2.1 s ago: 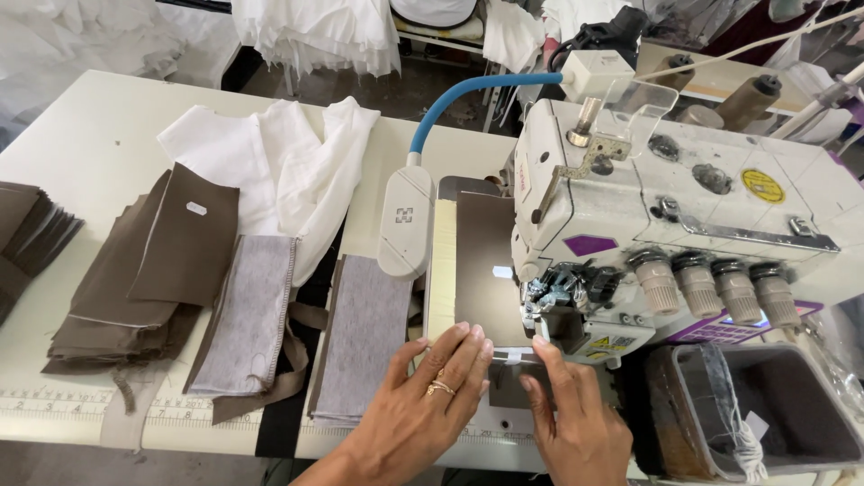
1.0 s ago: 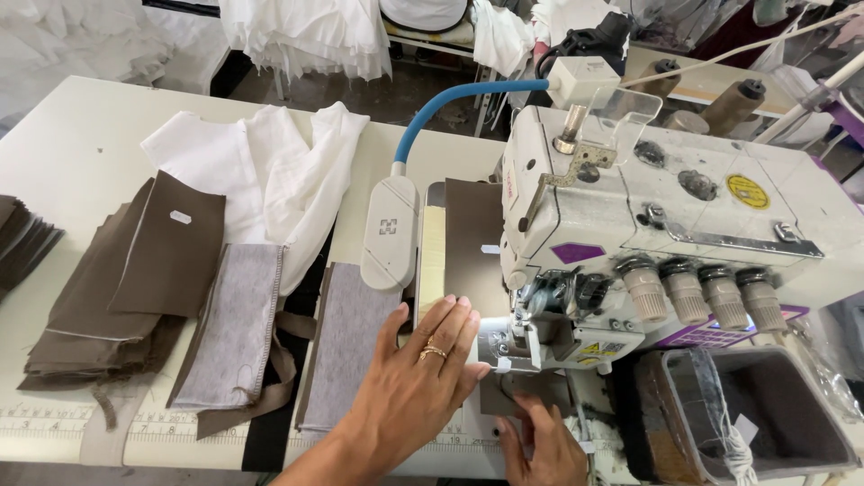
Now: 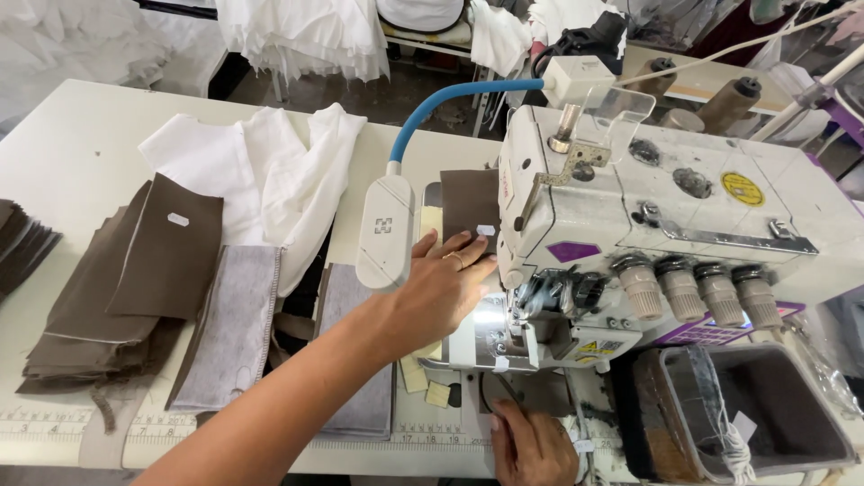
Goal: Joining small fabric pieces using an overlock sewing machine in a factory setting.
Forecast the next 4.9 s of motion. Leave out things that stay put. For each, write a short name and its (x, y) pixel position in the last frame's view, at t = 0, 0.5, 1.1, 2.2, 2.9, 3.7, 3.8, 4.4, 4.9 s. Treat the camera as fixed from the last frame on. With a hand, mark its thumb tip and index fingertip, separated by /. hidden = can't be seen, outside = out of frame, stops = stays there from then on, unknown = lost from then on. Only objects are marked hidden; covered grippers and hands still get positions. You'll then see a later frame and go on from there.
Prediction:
brown fabric piece with grey lining: (470, 223) (472, 201) (451, 200) (231, 344) (218, 336) stops
brown fabric piece with grey lining: (354, 371) (354, 371) (354, 371) (354, 371) (343, 349) (355, 383) (382, 447) (491, 423) (491, 416)
left hand: (475, 292)/(496, 262) (485, 247)/(487, 217) (428, 209)/(407, 212) (260, 282)/(250, 255) (330, 431)/(342, 404) (340, 464)/(360, 446) outside (505, 441)/(491, 390) (497, 415)/(486, 362)
right hand: (497, 417)/(498, 401) (497, 416)/(494, 401) (497, 415)/(493, 401) (496, 410)/(489, 401) (489, 415)/(485, 408) (478, 434)/(486, 417) (454, 467)/(473, 429) (501, 445)/(490, 436) (504, 430)/(496, 408)

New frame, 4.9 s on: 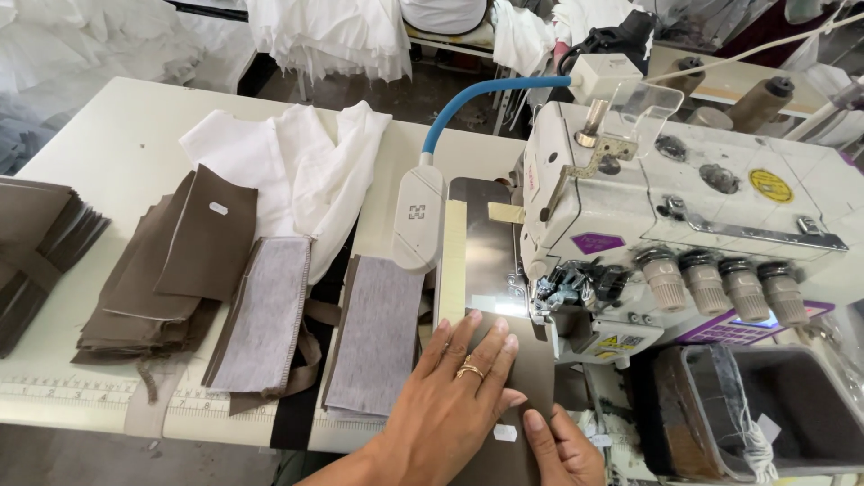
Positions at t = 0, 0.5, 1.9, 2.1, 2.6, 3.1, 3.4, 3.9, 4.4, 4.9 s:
brown fabric piece with grey lining: (516, 398) (513, 399) (512, 387) (513, 384) (508, 372) (511, 364) (507, 365) (507, 362) (505, 347) (503, 328)
left hand: (524, 393)/(513, 343) (520, 383)/(512, 334) (522, 394)/(508, 342) (522, 391)/(508, 338) (519, 370)/(506, 320) (515, 407)/(515, 364) (509, 400)/(499, 350) (504, 386)/(498, 344) (503, 368)/(495, 326) (500, 344)/(492, 303)
right hand: (529, 413)/(520, 393) (528, 406)/(508, 400) (530, 428)/(518, 448) (528, 421)/(528, 449) (528, 402)/(551, 444) (529, 420)/(518, 439) (538, 428)/(524, 431) (531, 420)/(519, 435) (532, 399)/(535, 443) (533, 379)/(527, 410)

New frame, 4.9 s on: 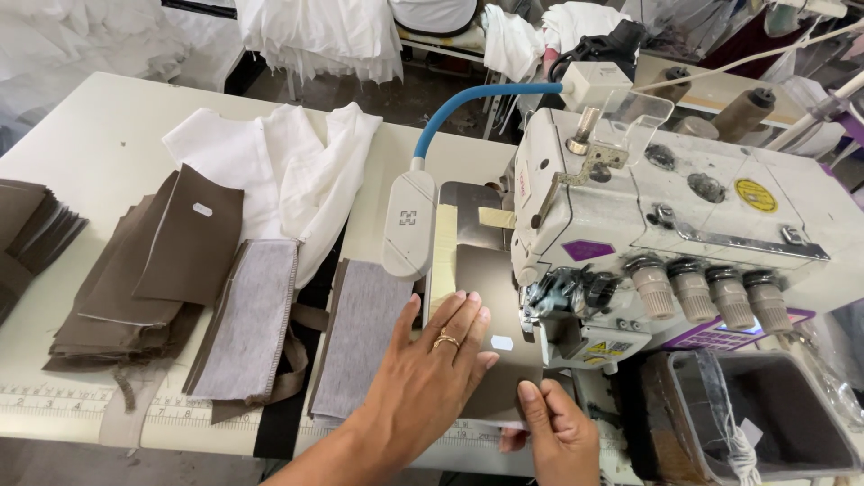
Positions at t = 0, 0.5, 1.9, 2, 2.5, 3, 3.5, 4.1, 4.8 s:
brown fabric piece with grey lining: (495, 335) (495, 321) (495, 301) (494, 295) (492, 294) (495, 292) (494, 283) (491, 263) (491, 256)
left hand: (493, 352)/(486, 310) (505, 422)/(514, 374) (498, 364)/(498, 325) (498, 362)/(498, 322) (489, 412)/(508, 363) (484, 409)/(507, 360) (508, 392)/(509, 349) (516, 367)/(502, 321) (527, 368)/(519, 324)
right hand: (525, 386)/(519, 418) (523, 405)/(516, 437) (531, 375)/(517, 413) (532, 373)/(513, 398) (526, 399)/(536, 367) (533, 396)/(540, 366) (531, 388)/(540, 354) (528, 400)/(542, 375) (510, 426)/(514, 409)

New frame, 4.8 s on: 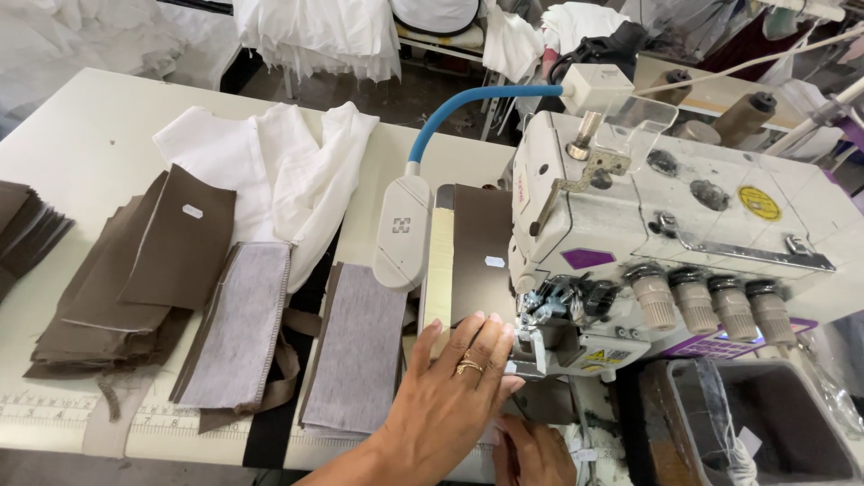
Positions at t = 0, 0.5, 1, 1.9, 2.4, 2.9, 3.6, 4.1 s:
brown fabric piece with grey lining: (483, 262) (485, 251) (485, 227) (467, 215) (249, 298) (229, 334) stops
brown fabric piece with grey lining: (352, 347) (352, 347) (352, 347) (352, 347) (352, 347) (352, 347) (355, 351) (360, 375)
left hand: (518, 376)/(510, 332) (533, 361)/(507, 314) (493, 287)/(506, 259) (453, 215)/(451, 221) (216, 232)/(237, 221) (263, 260)/(257, 243) (329, 423)/(343, 417) (337, 438)/(356, 426)
right hand: (501, 432)/(505, 416) (501, 431)/(501, 418) (499, 433)/(495, 420) (493, 433)/(491, 419) (494, 429)/(493, 419) (494, 428)/(492, 418) (483, 442)/(483, 429) (479, 444)/(483, 428)

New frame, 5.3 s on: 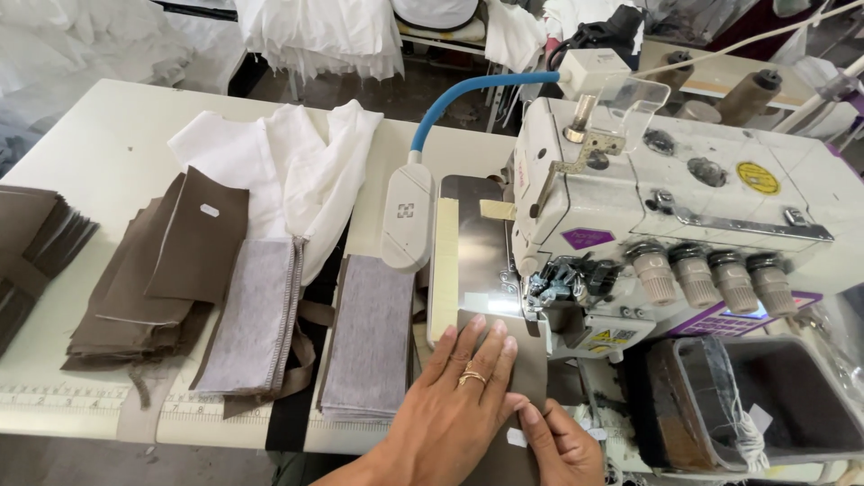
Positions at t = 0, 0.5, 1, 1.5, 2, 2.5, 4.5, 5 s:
brown fabric piece with grey lining: (510, 398) (510, 397) (506, 396) (506, 395) (506, 390) (502, 387) (503, 372) (501, 365)
left hand: (524, 396)/(513, 343) (517, 386)/(508, 338) (515, 379)/(508, 333) (515, 382)/(506, 334) (508, 382)/(501, 334) (505, 376)/(497, 327) (504, 396)/(497, 348) (504, 381)/(492, 331)
right hand: (525, 409)/(508, 398) (524, 403)/(510, 410) (524, 397)/(514, 412) (526, 396)/(527, 428) (523, 421)/(514, 438) (518, 417)/(519, 448) unknown

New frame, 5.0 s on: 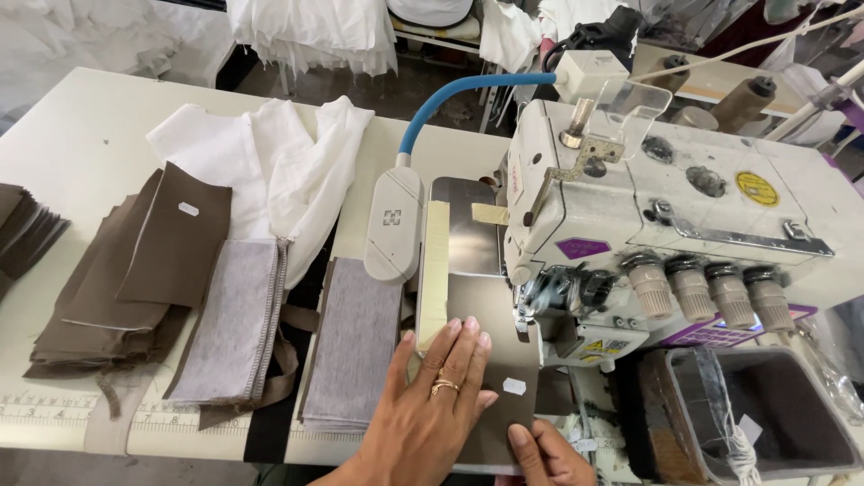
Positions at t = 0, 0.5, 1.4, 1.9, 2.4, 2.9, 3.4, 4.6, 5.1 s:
brown fabric piece with grey lining: (494, 370) (490, 353) (490, 345) (487, 322) (484, 303) (484, 303) (483, 300) (477, 277) (477, 271)
left hand: (497, 388)/(486, 337) (491, 373)/(481, 322) (488, 401)/(484, 352) (492, 378)/(483, 325) (479, 378)/(485, 329) (471, 394)/(487, 350) (491, 392)/(488, 345) (481, 394)/(482, 349) (473, 379)/(480, 340)
right hand: (514, 425)/(503, 438) (512, 408)/(511, 444) (512, 418)/(510, 463) (519, 394)/(517, 437) (523, 379)/(513, 422) (507, 404)/(529, 369) (509, 398)/(524, 363) (512, 383)/(527, 349) (512, 380)/(528, 343)

